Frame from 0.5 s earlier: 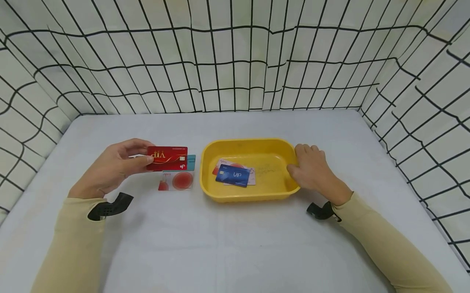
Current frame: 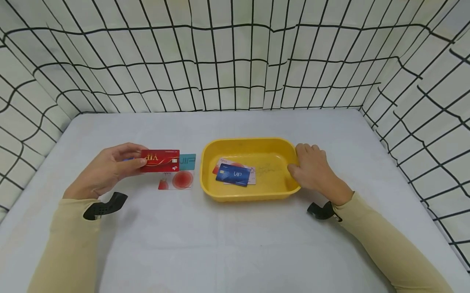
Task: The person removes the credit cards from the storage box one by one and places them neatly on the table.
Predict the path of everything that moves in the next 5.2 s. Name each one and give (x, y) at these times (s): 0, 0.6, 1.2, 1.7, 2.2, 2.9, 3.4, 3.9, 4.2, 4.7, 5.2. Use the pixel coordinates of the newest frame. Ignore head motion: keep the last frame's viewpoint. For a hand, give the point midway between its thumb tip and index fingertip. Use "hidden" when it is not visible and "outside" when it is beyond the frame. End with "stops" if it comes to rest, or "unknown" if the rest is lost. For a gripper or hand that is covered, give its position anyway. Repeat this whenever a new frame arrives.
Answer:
red VIP card: (159, 160) (156, 160) (146, 169) (142, 176) (142, 177) stops
left hand: (140, 155) (137, 154) (127, 164) (121, 168) (122, 168) stops

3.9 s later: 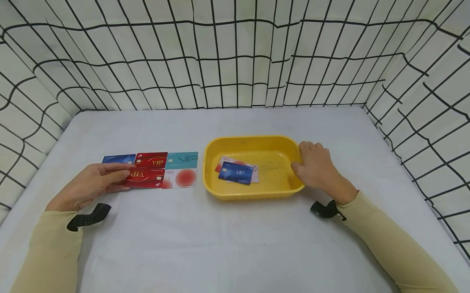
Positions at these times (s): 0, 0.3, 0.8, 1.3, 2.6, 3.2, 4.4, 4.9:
red VIP card: (145, 177) (145, 178) (144, 179) (144, 179) (162, 174) stops
left hand: (124, 169) (124, 169) (124, 169) (125, 169) (134, 158) (150, 151) (185, 135) (202, 135)

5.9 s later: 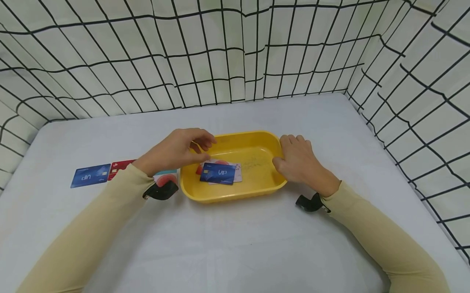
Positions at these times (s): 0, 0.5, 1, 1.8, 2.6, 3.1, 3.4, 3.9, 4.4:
left hand: (204, 151) (211, 157) (213, 167) (213, 171) (213, 170) (213, 174) (214, 174) (214, 173) (210, 168)

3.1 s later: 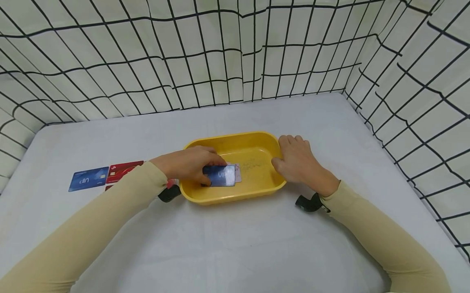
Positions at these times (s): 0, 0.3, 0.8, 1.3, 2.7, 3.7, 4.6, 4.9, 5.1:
blue VIP card: (219, 176) (219, 177) (219, 177) (218, 174) (221, 170) (220, 166) (213, 161) (209, 159) (207, 158)
left hand: (212, 176) (213, 176) (213, 175) (209, 169) (203, 168) (203, 162) (192, 156) (188, 155) (185, 154)

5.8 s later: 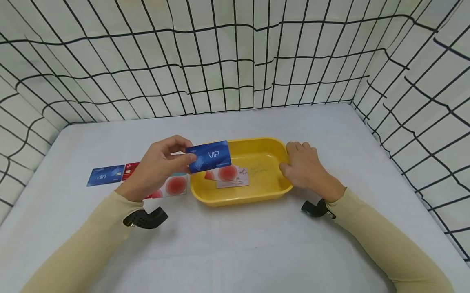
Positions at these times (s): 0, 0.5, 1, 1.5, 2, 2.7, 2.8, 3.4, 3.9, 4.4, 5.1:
blue VIP card: (209, 156) (202, 154) (188, 149) (166, 142) (145, 140) (123, 141) (118, 141) (108, 142) (103, 150) (100, 162) (97, 179)
left hand: (187, 153) (180, 150) (166, 146) (139, 140) (117, 138) (95, 139) (92, 139) (84, 140) (82, 147) (78, 159) (71, 174)

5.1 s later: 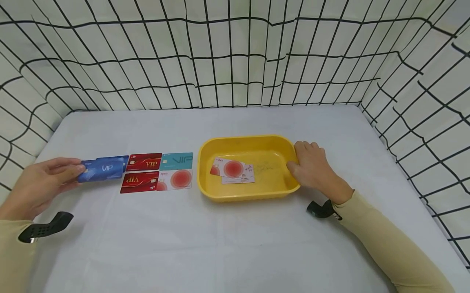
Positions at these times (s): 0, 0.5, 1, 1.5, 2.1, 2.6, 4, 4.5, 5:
blue VIP card: (101, 169) (100, 177) (101, 182) (100, 183) (100, 183) (112, 182) stops
left hand: (75, 163) (73, 168) (75, 173) (76, 175) (74, 174) (72, 161) (171, 136) (210, 149) (221, 156)

